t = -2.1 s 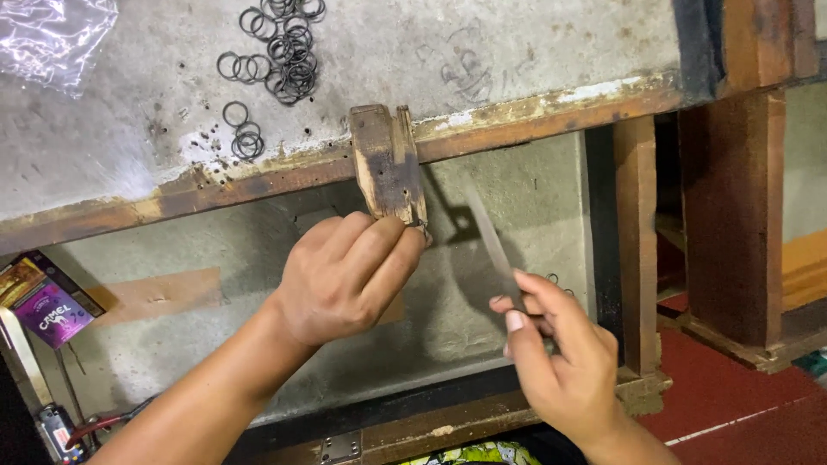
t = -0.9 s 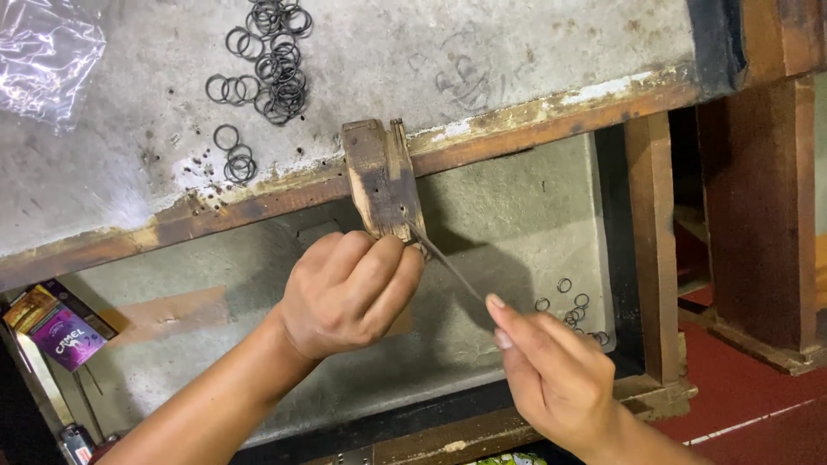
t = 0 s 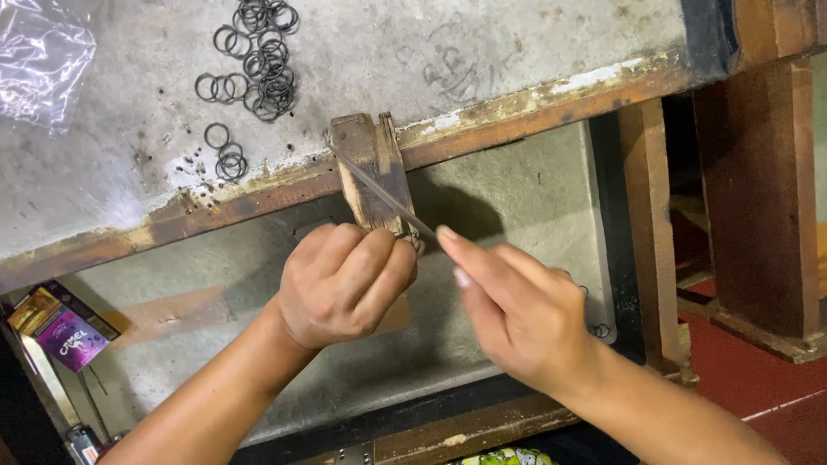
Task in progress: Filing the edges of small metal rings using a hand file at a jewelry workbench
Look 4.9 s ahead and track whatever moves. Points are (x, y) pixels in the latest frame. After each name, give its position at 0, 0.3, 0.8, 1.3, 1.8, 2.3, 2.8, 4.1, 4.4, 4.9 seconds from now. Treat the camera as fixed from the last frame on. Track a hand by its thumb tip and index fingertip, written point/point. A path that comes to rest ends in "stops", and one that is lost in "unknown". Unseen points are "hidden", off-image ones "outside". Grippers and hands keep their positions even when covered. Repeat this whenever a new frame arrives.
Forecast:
metal hand file: (397, 209) (427, 240) (431, 245) (429, 243) (420, 232) (405, 220) (419, 203) (463, 272) (463, 270) (426, 227)
left hand: (412, 255)/(403, 247) (410, 261)/(408, 247) (403, 265)/(407, 248) (400, 263)/(407, 247) (411, 255)/(407, 245) (413, 251)/(407, 246) (403, 248)/(400, 250) (410, 249)/(405, 251) (406, 248)/(401, 255) (393, 243)/(398, 259)
right hand: (461, 271)/(446, 241) (483, 292)/(473, 267) (489, 304)/(478, 277) (490, 303)/(477, 270) (484, 296)/(470, 265) (473, 288)/(459, 260) (470, 271)/(464, 234) (512, 323)/(503, 293) (511, 321)/(502, 292) (489, 296)/(481, 262)

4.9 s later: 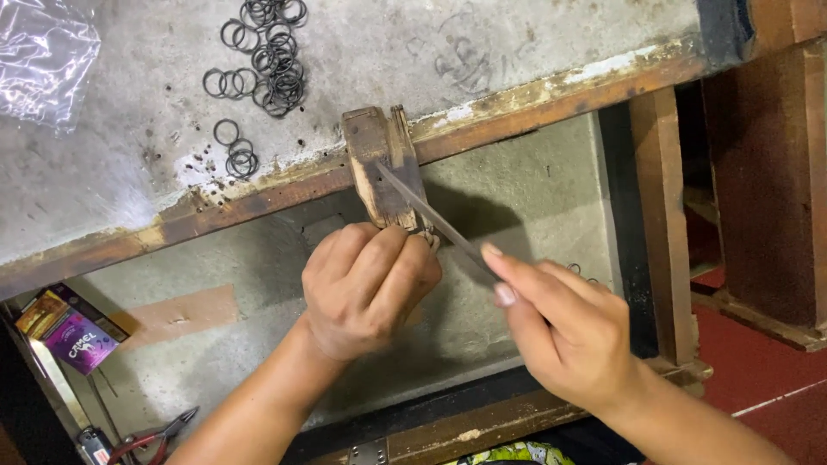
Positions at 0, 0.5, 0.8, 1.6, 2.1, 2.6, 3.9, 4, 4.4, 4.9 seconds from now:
metal hand file: (439, 222) (416, 200) (473, 249) (475, 264) (468, 260) (476, 260) (432, 210) (446, 220) (415, 205) (421, 210)
left hand: (408, 239)/(413, 255) (427, 247)/(418, 246) stops
right hand: (503, 290)/(496, 256) (479, 267)/(468, 230) (521, 313)/(517, 270) (516, 322)/(503, 280) (508, 308)/(499, 278) (513, 311)/(506, 274) (475, 264)/(453, 229) (495, 289)/(476, 254) (471, 260)/(443, 230) (472, 263)/(456, 233)

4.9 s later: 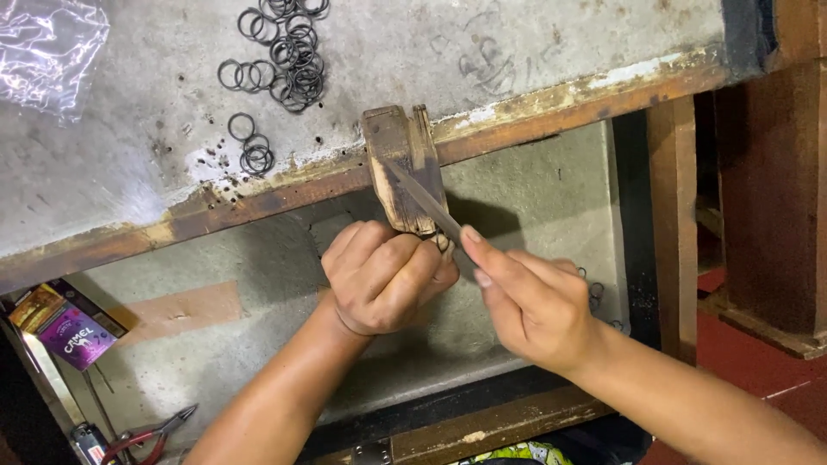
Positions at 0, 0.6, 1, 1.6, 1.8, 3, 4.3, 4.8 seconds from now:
metal hand file: (435, 211) (504, 222) (533, 276) (531, 302) (530, 305) (531, 299) (523, 306) (504, 278)
small dark metal ring: (441, 242) (476, 293) (495, 328) (498, 346) (497, 351) (497, 350) (522, 378) (520, 367)
left hand: (443, 249)/(434, 251) (476, 314)/(465, 310) (488, 351)/(488, 337) (492, 366)/(488, 356) (489, 354)/(485, 361) (479, 340)/(489, 349) (524, 408)/(500, 383) (527, 397)/(508, 364)
right hand: (485, 265)/(472, 235) (499, 295)/(475, 253) (514, 331)/(496, 299) (515, 354)/(499, 327) (512, 360)/(507, 339) (511, 377)/(517, 346) (518, 370)/(499, 347) (523, 361)/(502, 352)

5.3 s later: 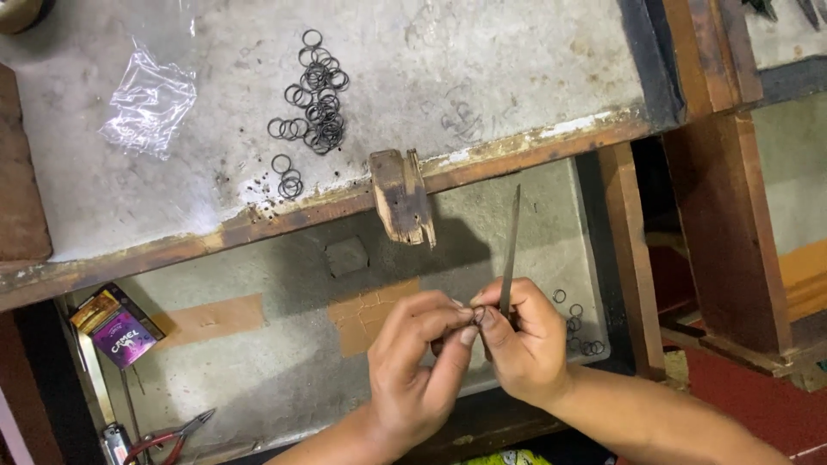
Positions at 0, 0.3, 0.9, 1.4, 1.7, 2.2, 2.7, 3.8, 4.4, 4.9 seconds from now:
metal hand file: (510, 256) (497, 281) (476, 266) (455, 254) (453, 267) (452, 271) (468, 269) (483, 265) (469, 273) (472, 283)
small dark metal ring: (474, 314) (464, 309) (445, 290) (426, 260) (420, 255) (418, 254) (429, 259) (439, 268) (426, 253) (427, 253)
left hand: (467, 330)/(466, 317) (456, 320)/(459, 305) (444, 286)/(465, 290) (431, 264)/(440, 266) (428, 259)/(433, 266) (412, 263)/(415, 273) (427, 264)/(430, 279) (439, 274)/(436, 292) (425, 261)/(426, 275) (425, 259)/(429, 272)
right hand: (487, 315)/(481, 305) (476, 316)/(479, 303) (478, 317)/(465, 286) (481, 304)/(480, 252) (486, 319)/(474, 279) (487, 310)/(469, 285) (495, 321)/(492, 284) (498, 314)/(499, 267) (492, 322)/(491, 277) (502, 322)/(492, 291)

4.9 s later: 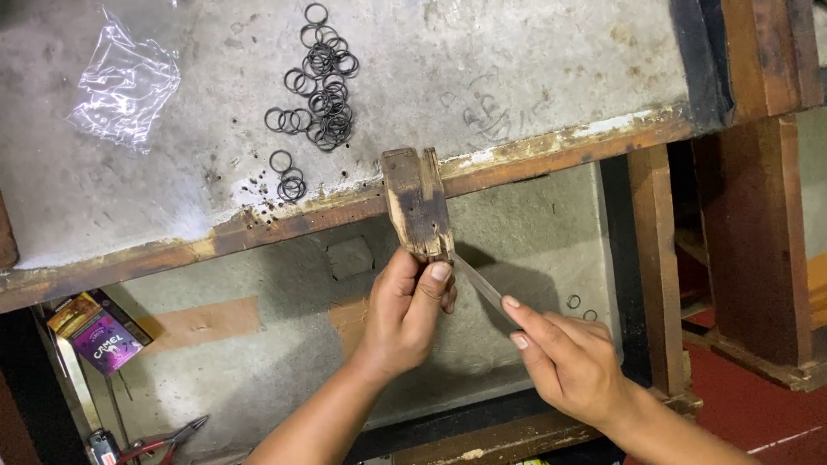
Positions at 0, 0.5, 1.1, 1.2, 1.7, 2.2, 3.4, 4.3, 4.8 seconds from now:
metal hand file: (488, 291) (487, 279) (478, 277) (467, 270) (504, 262) (522, 315) (467, 249) (448, 259) (419, 264)
small dark metal ring: (443, 261) (443, 259) (442, 259) (442, 261) (478, 309) (497, 359) (449, 259) hidden hidden
left hand: (442, 269)/(445, 281) (443, 267)/(444, 278) (441, 263)/(438, 278) (441, 261)/(440, 277) (476, 321)/(475, 334) (490, 365)/(483, 370) (445, 264)/(452, 262) (444, 267)/(460, 250) (448, 263)/(446, 245)
right hand: (520, 333)/(510, 302) (520, 319)/(512, 294) (515, 313)/(494, 291) (505, 302)/(482, 279) (507, 317)/(498, 268) (508, 353)/(496, 340) (464, 267)/(465, 255) (487, 255)/(482, 237) (465, 251)/(471, 236)

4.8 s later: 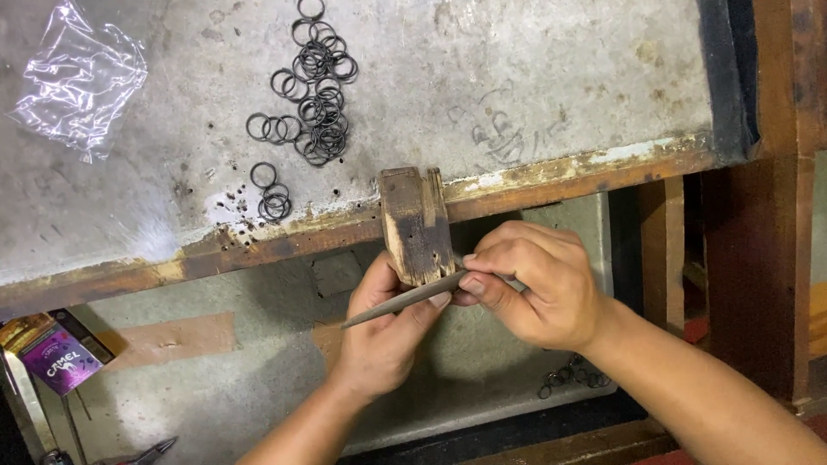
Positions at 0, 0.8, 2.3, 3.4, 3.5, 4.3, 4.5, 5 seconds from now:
metal hand file: (413, 296) (477, 275) (446, 287) (467, 273) (510, 255) (515, 357) (530, 349) (532, 319)
small dark metal ring: hidden (445, 290) hidden hidden (454, 280) (480, 360) (487, 366) (481, 351)
left hand: (445, 296)/(442, 273) (443, 295)/(440, 266) (447, 293)/(441, 268) (447, 291)/(441, 262) (445, 288)/(442, 261) (467, 358)/(473, 358) (473, 368)/(483, 371) (467, 347)/(480, 360)
right hand: (465, 284)/(472, 266) (521, 262)/(525, 252) (495, 267)/(492, 268) (517, 256)/(517, 259) (547, 246)/(540, 245) (501, 368)/(497, 360) (504, 364)/(500, 369) (510, 369)/(501, 354)

